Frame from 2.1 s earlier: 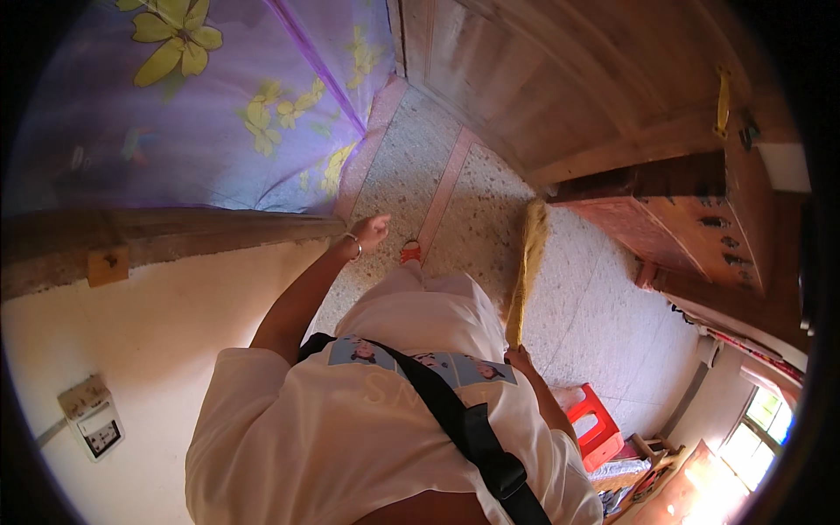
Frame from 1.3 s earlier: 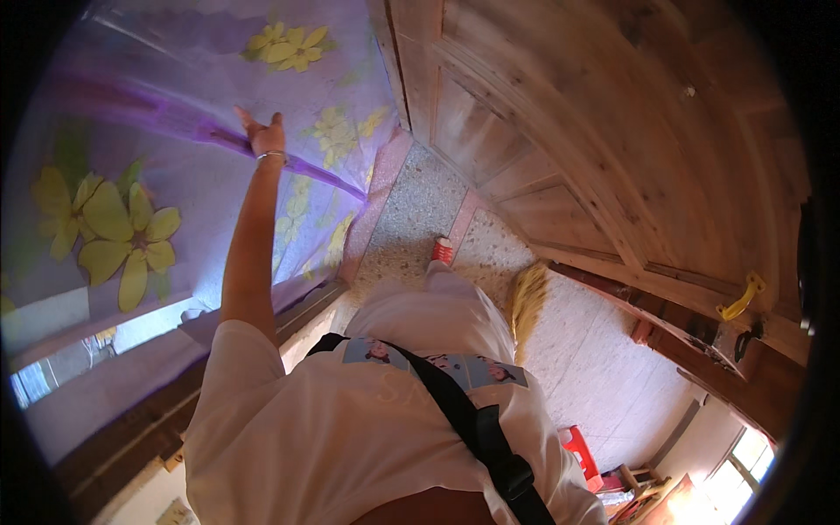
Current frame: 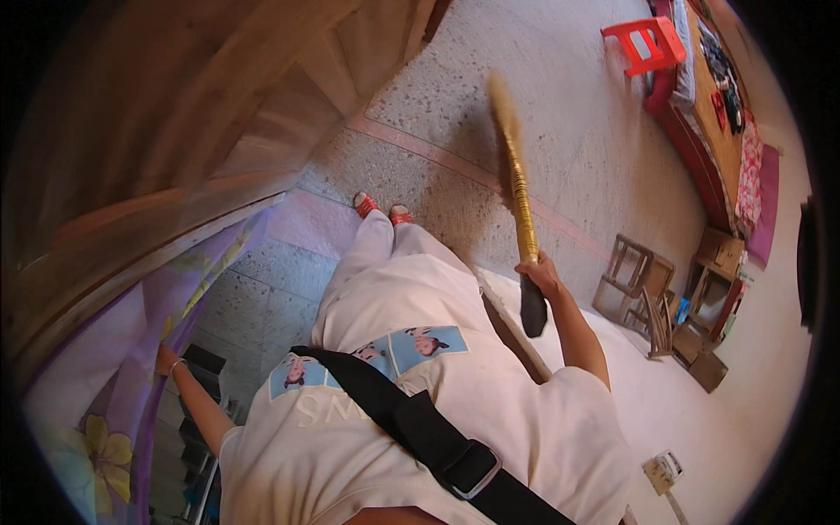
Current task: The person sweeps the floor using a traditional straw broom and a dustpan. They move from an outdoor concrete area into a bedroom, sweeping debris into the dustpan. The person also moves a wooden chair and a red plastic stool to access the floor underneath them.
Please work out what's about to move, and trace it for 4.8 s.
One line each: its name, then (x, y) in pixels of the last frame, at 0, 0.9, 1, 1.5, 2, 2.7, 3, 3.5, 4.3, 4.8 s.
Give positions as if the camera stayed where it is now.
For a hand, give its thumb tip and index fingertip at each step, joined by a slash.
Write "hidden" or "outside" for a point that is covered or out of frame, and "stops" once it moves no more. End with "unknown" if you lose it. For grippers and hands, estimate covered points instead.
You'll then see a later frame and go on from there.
straw broom with gold handle: (517, 190) (454, 227) (439, 229) (491, 225) (470, 173) (440, 246) (437, 249) (379, 295) (365, 279) (397, 331)
purple floral door curtain: (131, 361) (128, 322) (128, 321) (114, 331) (118, 344) (96, 316) (91, 313) (98, 285) (104, 282) (111, 295)
left hand: (158, 340)/(146, 347) (156, 339)/(140, 340) (157, 339)/(141, 338) (151, 336)/(136, 334) (144, 356)/(132, 353) (136, 341)/(121, 336) (128, 340)/(111, 336) (125, 329)/(106, 344) (131, 344)/(105, 342) (153, 368)/(140, 361)
right hand: (519, 268)/(523, 257) (422, 265)/(434, 258) (415, 280)/(426, 266) (460, 266)/(477, 254) (448, 204)/(463, 194) (454, 322)/(466, 289) (406, 284)/(430, 271) (359, 343)/(379, 322) (373, 339)/(382, 311) (417, 382)/(426, 354)

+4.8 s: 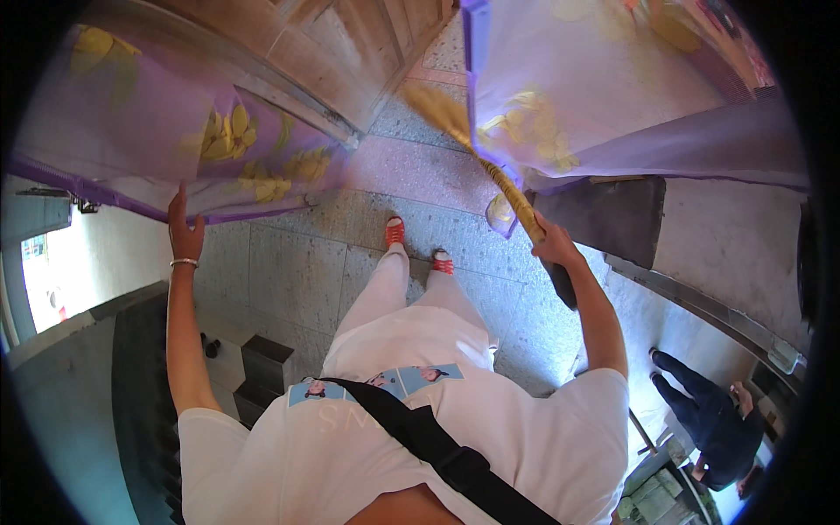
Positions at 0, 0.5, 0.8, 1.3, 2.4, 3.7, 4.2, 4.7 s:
straw broom with gold handle: (499, 181) (449, 213) (439, 252) (349, 275) (446, 377) (568, 404) (600, 395) (590, 406)
purple floral door curtain: (177, 138) (190, 139) (226, 130) (259, 111) (325, 58) stops
left hand: (196, 216)/(185, 183) (213, 226)/(210, 194) (215, 217)/(216, 191) (225, 199)/(234, 178) (310, 351)/(323, 340) (410, 399)/(421, 384) (416, 415)/(425, 400) (452, 412)/(463, 397)
right hand: (536, 251)/(537, 211) (484, 285)/(479, 250) (495, 331)/(489, 290) (362, 326)/(365, 307) (434, 437)/(445, 414) (557, 443)/(556, 434) (567, 410)/(578, 408) (551, 427)/(564, 423)

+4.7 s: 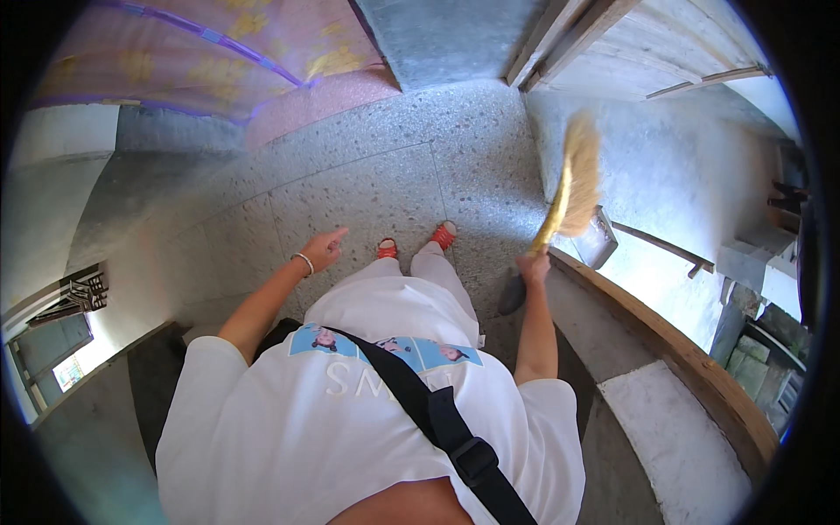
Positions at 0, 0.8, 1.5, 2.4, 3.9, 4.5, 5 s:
straw broom with gold handle: (559, 207) (346, 234) (416, 212) (519, 181) (529, 156) (522, 229) (557, 233)
left hand: (339, 250)/(345, 229) (302, 303)/(306, 287) (297, 306)/(301, 290) (376, 167)/(390, 161) (408, 79)/(422, 85) (462, 90)/(472, 98) (597, 153)/(601, 164)
right hand: (521, 256)/(542, 248) (389, 293)/(389, 267) (447, 263)/(447, 255) (482, 255)/(505, 240) (488, 162)/(479, 162) (444, 228)/(446, 236) (444, 227)/(437, 238)

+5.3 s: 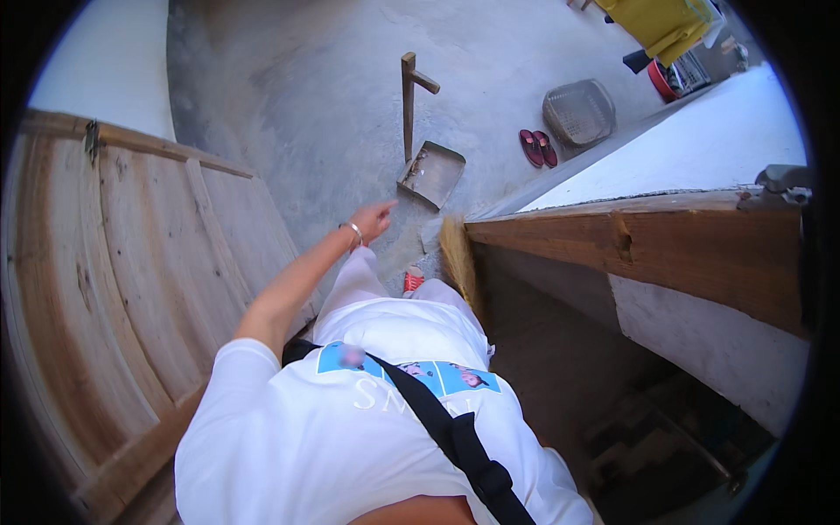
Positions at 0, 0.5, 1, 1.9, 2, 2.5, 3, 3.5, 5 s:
straw broom with gold handle: (458, 265) (452, 304) (433, 273) (440, 156) (407, 146) (450, 76) (494, 81) (447, 17) outside
long-handled dustpan: (428, 168) (428, 168) (425, 165) (314, 153) (313, 158) (324, 173) (339, 152) (358, 127) (369, 62)
left hand: (387, 222)/(396, 203) (424, 106)/(445, 88) (377, 121)/(374, 115) (285, 124)/(275, 130) (274, 127)/(264, 134) (276, 128)/(270, 137) (292, 113)/(290, 122) (329, 59)/(327, 65) outside
right hand: (479, 406)/(488, 406) (433, 418)/(445, 412) (390, 384)/(397, 379) (409, 186)/(427, 181) (389, 175)/(401, 169) (446, 118)/(452, 117) (462, 99)/(475, 102) (471, 44)/(468, 40) outside

